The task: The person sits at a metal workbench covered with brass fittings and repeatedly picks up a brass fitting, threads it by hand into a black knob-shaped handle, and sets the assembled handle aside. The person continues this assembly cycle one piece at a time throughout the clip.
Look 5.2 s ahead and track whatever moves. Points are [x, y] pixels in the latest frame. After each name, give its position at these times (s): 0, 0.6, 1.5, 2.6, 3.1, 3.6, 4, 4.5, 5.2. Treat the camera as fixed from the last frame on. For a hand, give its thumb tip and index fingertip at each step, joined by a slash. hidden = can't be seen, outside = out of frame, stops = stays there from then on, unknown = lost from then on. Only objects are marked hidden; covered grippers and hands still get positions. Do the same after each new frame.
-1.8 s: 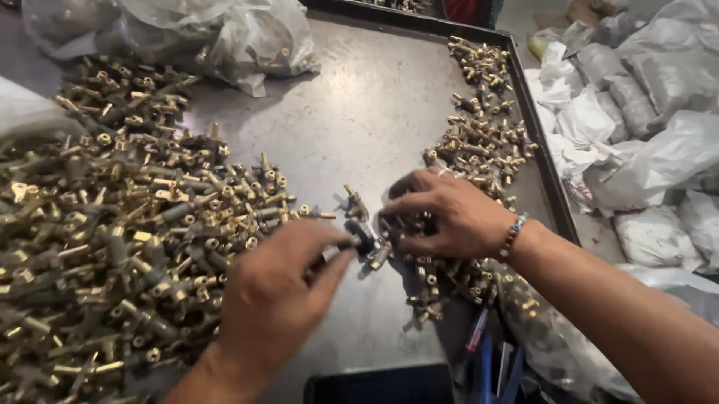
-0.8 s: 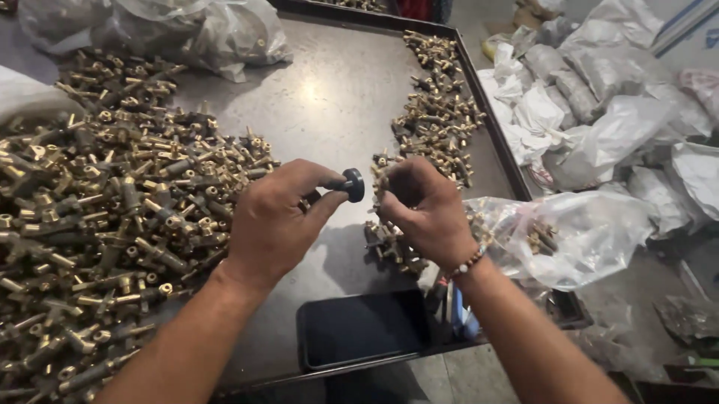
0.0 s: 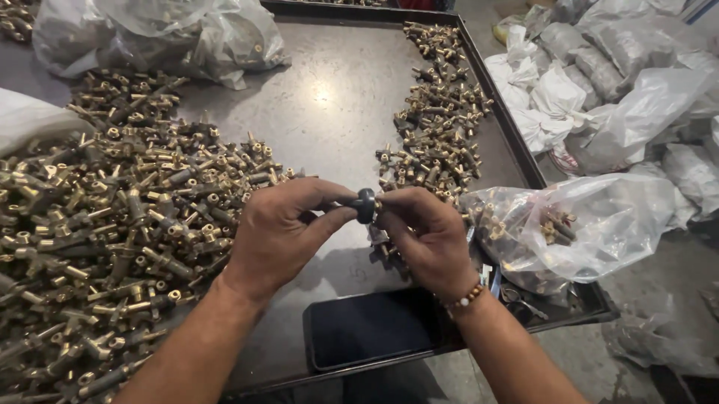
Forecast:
black knob: [364, 206] [358, 215] [343, 215] [354, 229] [355, 224] [333, 200] [342, 218] [353, 228] [358, 230]
brass fitting: [380, 208] [383, 208] [370, 205] [371, 226] [375, 222] hidden hidden hidden hidden
left hand: [352, 213]/[351, 196] [351, 230]/[349, 216] [333, 225]/[328, 209] [342, 236]/[342, 220] [344, 234]/[348, 217] [324, 212]/[318, 200] [335, 226]/[330, 209] [342, 236]/[344, 219] [347, 239]/[351, 224]
right hand: [385, 216]/[380, 202] [402, 196]/[393, 197] [383, 193]/[386, 194] [379, 239]/[377, 223] [381, 224]/[379, 223] [345, 170]/[340, 110] [385, 238]/[402, 227] [388, 231]/[388, 219] [388, 237]/[384, 226]

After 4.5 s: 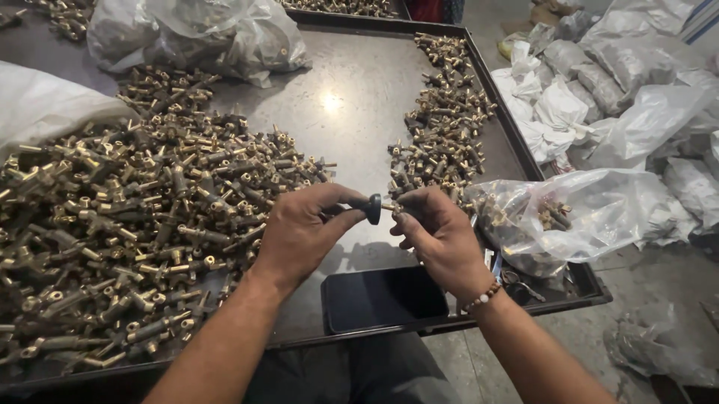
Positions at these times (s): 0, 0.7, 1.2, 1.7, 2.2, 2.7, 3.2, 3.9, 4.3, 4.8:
black knob: [372, 209] [376, 210] [376, 221] [383, 222] [358, 204] [368, 211] [373, 206] [375, 214] [370, 194] [360, 200]
brass fitting: [398, 209] [396, 212] [390, 222] [399, 223] hidden hidden hidden hidden hidden hidden
brass fitting: hidden hidden hidden hidden hidden [407, 221] [397, 209] [392, 211] [433, 198] hidden
left hand: [362, 215]/[364, 200] [366, 218]/[370, 205] [363, 220]/[369, 211] [370, 226]/[373, 212] [351, 211]/[351, 197] [359, 219]/[357, 205] [361, 214]/[364, 200] [363, 220]/[370, 211] [365, 209]/[365, 197] [351, 209]/[347, 193]
right hand: [401, 217]/[401, 206] [401, 221]/[398, 212] [395, 232]/[392, 218] [405, 221]/[400, 224] [398, 167]/[393, 140] [426, 226]/[420, 216] [410, 223]/[406, 214] [403, 223]/[399, 210] [433, 193]/[427, 195] [430, 243]/[412, 225]

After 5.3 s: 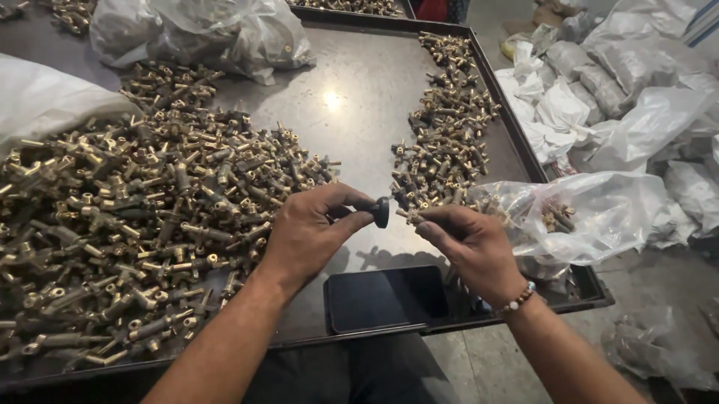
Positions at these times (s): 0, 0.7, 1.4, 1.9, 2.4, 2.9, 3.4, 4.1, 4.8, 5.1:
black knob: [380, 211] [377, 225] [363, 195] [367, 204] [373, 200] [376, 206] [380, 218] [364, 205] [379, 213] [374, 211]
brass fitting: [415, 218] [394, 224] hidden hidden hidden hidden hidden hidden hidden hidden
brass fitting: hidden hidden hidden [398, 198] [406, 191] [396, 211] [396, 216] hidden hidden hidden
left hand: [369, 218]/[371, 205] [366, 218]/[370, 219] [353, 200]/[350, 186] [358, 211]/[354, 194] [363, 209]/[363, 193] [363, 212]/[364, 197] [367, 225]/[373, 216] [360, 215]/[349, 205] [368, 223]/[364, 209] [368, 219]/[366, 207]
right hand: [422, 231]/[420, 221] [403, 234]/[402, 219] [409, 152]/[409, 117] [403, 203]/[412, 194] [418, 205]/[412, 195] [410, 209]/[399, 226] [398, 223]/[398, 217] [388, 155]/[388, 123] [419, 233]/[422, 222] [427, 228]/[424, 218]

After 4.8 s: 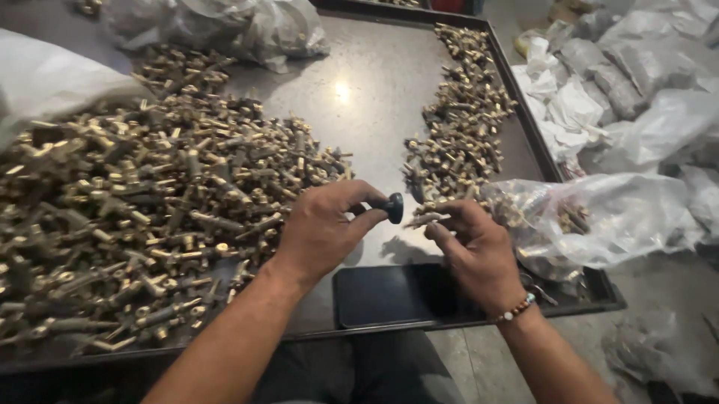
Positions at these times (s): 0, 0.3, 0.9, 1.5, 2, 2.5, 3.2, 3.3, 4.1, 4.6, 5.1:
black knob: [393, 208] [389, 205] [392, 219] [396, 214] [391, 230] [389, 200] [384, 211] [384, 203] [387, 214] [382, 187] [383, 206]
brass fitting: [428, 219] [423, 220] [415, 228] [421, 215] [408, 231] [453, 192] hidden hidden hidden hidden hidden
brass fitting: hidden hidden hidden hidden hidden hidden [419, 179] [415, 182] [405, 212] [444, 179] hidden
left hand: [381, 218]/[378, 203] [382, 213]/[381, 201] [384, 224]/[385, 213] [386, 219]/[387, 205] [380, 222]/[385, 222] [385, 213]/[381, 201] [376, 219]/[371, 208] [375, 213]/[370, 200] [377, 211]/[380, 210] [376, 204]/[372, 194] [374, 212]/[368, 198]
right hand: [431, 229]/[434, 218] [440, 224]/[436, 214] [423, 237]/[424, 221] [434, 221]/[433, 212] [419, 243]/[421, 229] [450, 185]/[443, 177] [412, 186]/[423, 180] [413, 189]/[419, 182] [418, 220]/[411, 204] [441, 179]/[433, 177] [422, 213]/[418, 196]

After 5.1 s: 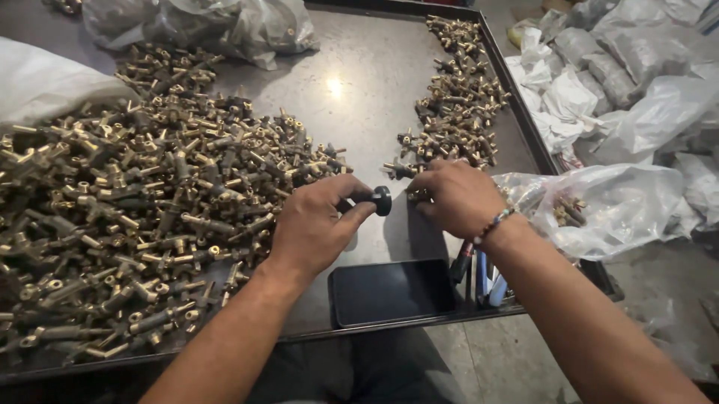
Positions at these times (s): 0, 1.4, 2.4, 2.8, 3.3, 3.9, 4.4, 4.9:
black knob: [381, 201] [394, 210] [377, 190] [386, 195] [379, 210] [382, 198] [373, 200] [379, 208]
brass fitting: [418, 195] [410, 216] hidden hidden hidden hidden hidden hidden
brass fitting: [400, 171] [400, 171] [406, 178] [408, 198] [393, 211] [412, 156] hidden hidden
brass fitting: hidden hidden hidden hidden hidden hidden [451, 202] [431, 219]
left hand: [372, 206]/[365, 193] [383, 217]/[387, 204] [367, 203]/[363, 188] [373, 204]/[373, 188] [367, 210]/[372, 205] [371, 208]/[367, 194] [365, 210]/[358, 195] [369, 216]/[362, 202]
right hand: [422, 207]/[417, 190] [417, 218]/[408, 214] [409, 182]/[410, 168] [419, 200]/[406, 199] [400, 215]/[396, 212] [423, 163]/[413, 153] [451, 209]/[459, 195] [437, 223]/[445, 205]

